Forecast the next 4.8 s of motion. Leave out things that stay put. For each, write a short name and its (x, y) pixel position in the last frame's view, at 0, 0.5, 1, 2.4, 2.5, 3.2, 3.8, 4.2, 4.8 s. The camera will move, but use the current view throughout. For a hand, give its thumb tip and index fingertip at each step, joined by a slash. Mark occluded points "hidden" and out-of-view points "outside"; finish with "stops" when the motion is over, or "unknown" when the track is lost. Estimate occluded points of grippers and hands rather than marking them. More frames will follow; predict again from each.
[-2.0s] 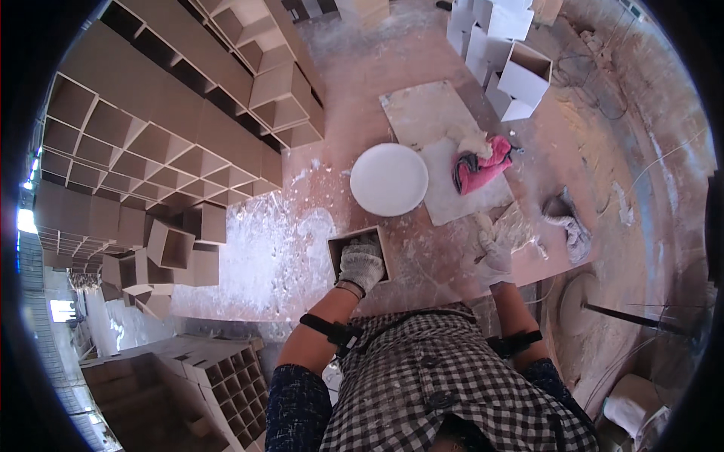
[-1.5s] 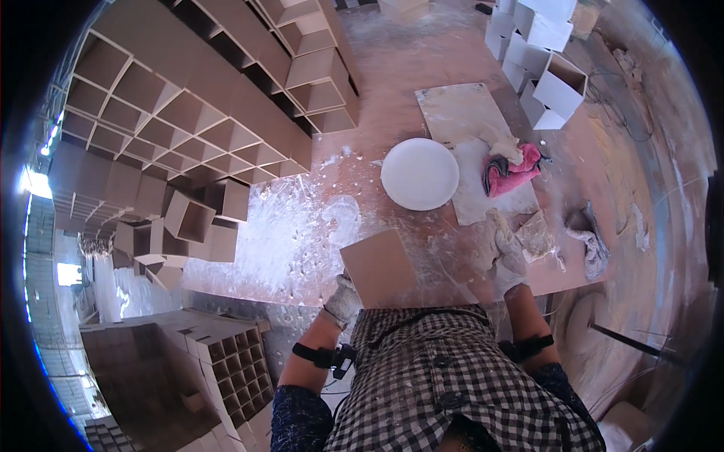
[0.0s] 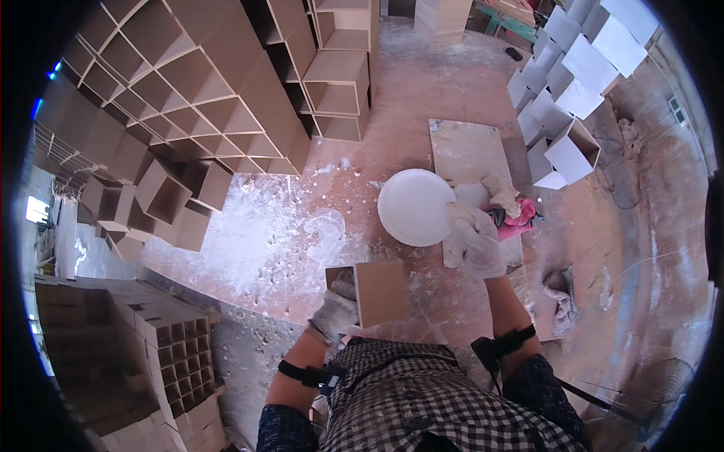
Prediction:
small open wooden box: (371, 294) (366, 292) (382, 292) (387, 295) (387, 295) (384, 296) (390, 289) stops
paint-soaked whitish rag: (458, 221) (445, 214) (465, 202) (412, 269) (408, 271) (406, 269) (391, 318) (384, 324) (387, 294)
left hand: (367, 306)/(366, 285) (361, 310)/(362, 289) (371, 307)/(374, 285) (380, 317)/(387, 292) (378, 320)/(384, 296) (384, 314)/(386, 284) (388, 308)/(389, 282) stops
right hand: (459, 221)/(453, 207) (438, 216)/(441, 212) (450, 217)/(455, 211) (419, 276)/(411, 270) (418, 287)/(410, 282) (407, 291)/(400, 286) (392, 319)/(384, 313) (386, 328)/(374, 319) (390, 308)/(383, 299)

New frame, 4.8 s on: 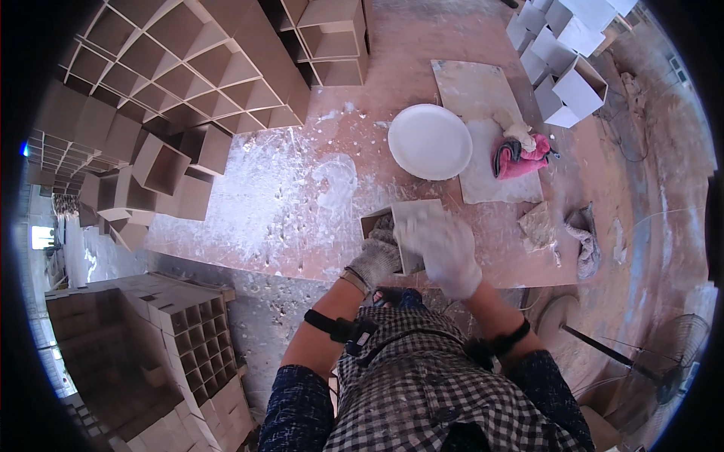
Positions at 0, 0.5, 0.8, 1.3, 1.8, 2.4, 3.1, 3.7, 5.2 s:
small open wooden box: (403, 233) (407, 237) (402, 237) (402, 235) (405, 231) (411, 223) (405, 224) (405, 226) (383, 234)
paint-soaked whitish rag: (408, 229) (455, 225) (437, 246) (437, 230) (447, 259) (453, 221) (430, 196) (427, 235) (406, 215)
left hand: (410, 251)/(411, 228) (407, 256)/(407, 232) (402, 259)/(400, 234) (404, 256)/(403, 231) (404, 246)/(402, 225) (409, 236)/(410, 214) (409, 235)/(413, 216) (410, 243)/(412, 224) (376, 215)/(383, 208)
right hand: (413, 245)/(405, 236) (451, 245)/(444, 234) (440, 258)/(433, 248) (439, 246)/(433, 229) (446, 269)/(444, 250) (451, 239)/(447, 224) (433, 216)/(425, 202) (424, 249)/(421, 238) (408, 219)/(409, 205)

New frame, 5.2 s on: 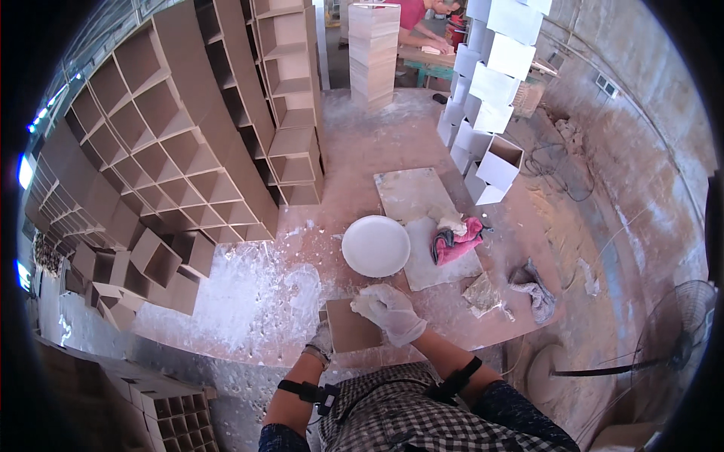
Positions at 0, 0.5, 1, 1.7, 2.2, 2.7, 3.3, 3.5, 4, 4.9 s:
small open wooden box: (351, 325) (361, 321) (362, 323) (363, 322) (361, 325) (352, 327) (358, 330) (359, 331) (369, 328) (368, 328)
paint-soaked whitish rag: (363, 303) (374, 296) (375, 337) (377, 286) (372, 287) (363, 306) (367, 332) (372, 310) (398, 250) (415, 260)
left hand: (342, 310)/(349, 303) (354, 309)/(360, 310) (361, 317)/(357, 309) (362, 317)/(359, 310) (360, 317)/(360, 311) (363, 318)/(366, 305) (361, 328)/(359, 319) stops
right hand: (366, 306)/(365, 294) (383, 300)/(378, 286) (383, 338)/(375, 335) (381, 299)/(374, 291) (376, 293)/(373, 293) (367, 315)/(369, 309) (367, 345)/(362, 328) (368, 334)/(365, 316) (396, 256)/(392, 252) (410, 248)/(409, 248)

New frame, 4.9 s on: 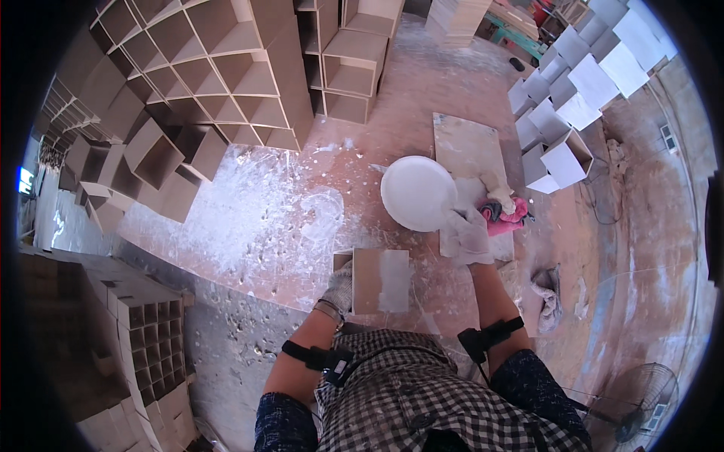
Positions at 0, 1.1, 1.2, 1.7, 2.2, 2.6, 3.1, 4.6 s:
paint-soaked whitish rag: (451, 225) (395, 253) (389, 294) (388, 303) (393, 272) (404, 292) (415, 296) (412, 256)
left hand: (370, 274)/(371, 263) (385, 271)/(384, 257) (386, 282)/(383, 263) (389, 284)/(384, 264) (389, 281)/(386, 264) (384, 283)/(383, 265) (382, 281)/(380, 263) (383, 271)/(385, 258)
right hand: (451, 210)/(449, 209) (397, 262)/(391, 260) (393, 305)/(388, 301) (391, 314)/(383, 310) (391, 286)/(385, 279) (405, 302)/(404, 299) (420, 306)/(415, 301) (413, 264)/(407, 262)

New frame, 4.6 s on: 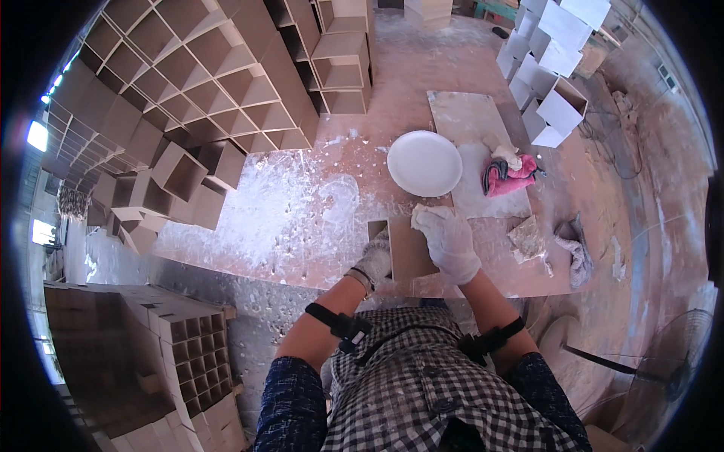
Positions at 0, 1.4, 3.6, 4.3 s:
paint-soaked whitish rag: (423, 216) (425, 220) (426, 212) (428, 235)
right hand: (425, 223)/(420, 223) (427, 223)/(427, 221) (427, 225)/(421, 218) (428, 245)/(427, 244)

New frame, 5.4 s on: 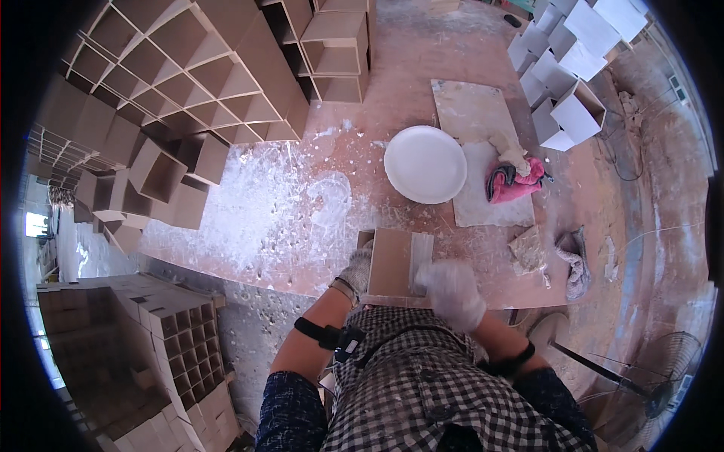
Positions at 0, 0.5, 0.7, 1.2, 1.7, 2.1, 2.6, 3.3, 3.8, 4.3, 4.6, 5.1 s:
small open wooden box: (397, 263) (397, 261) (400, 257) (397, 259) (407, 251) (409, 251) (414, 248) (408, 255) (407, 255) (405, 252) (390, 253) (388, 255)
paint-soaked whitish rag: (427, 277) (406, 286) (423, 220) (412, 250) (397, 292) (394, 293) (402, 287) (432, 225) (444, 281) (405, 316) (483, 234) (473, 209)
left hand: (392, 261)/(393, 246) (394, 256)/(393, 241) (403, 266)/(399, 241) (404, 261)/(399, 239) (398, 251)/(400, 236) (404, 255)/(406, 241) (413, 265)/(411, 238) (411, 250)/(409, 236) (408, 247)/(405, 238) (401, 234)/(406, 228) (378, 231)/(386, 227) (375, 232)/(384, 226)
right hand: (430, 279)/(425, 278) (405, 303)/(404, 288) (421, 232)/(418, 213) (413, 268)/(405, 249) (403, 296)/(393, 278) (403, 296)/(388, 277) (405, 302)/(396, 293) (433, 242)/(429, 228) (444, 293)/(437, 283) (414, 320)/(409, 309) (480, 236)/(485, 226) (505, 243)/(520, 224)

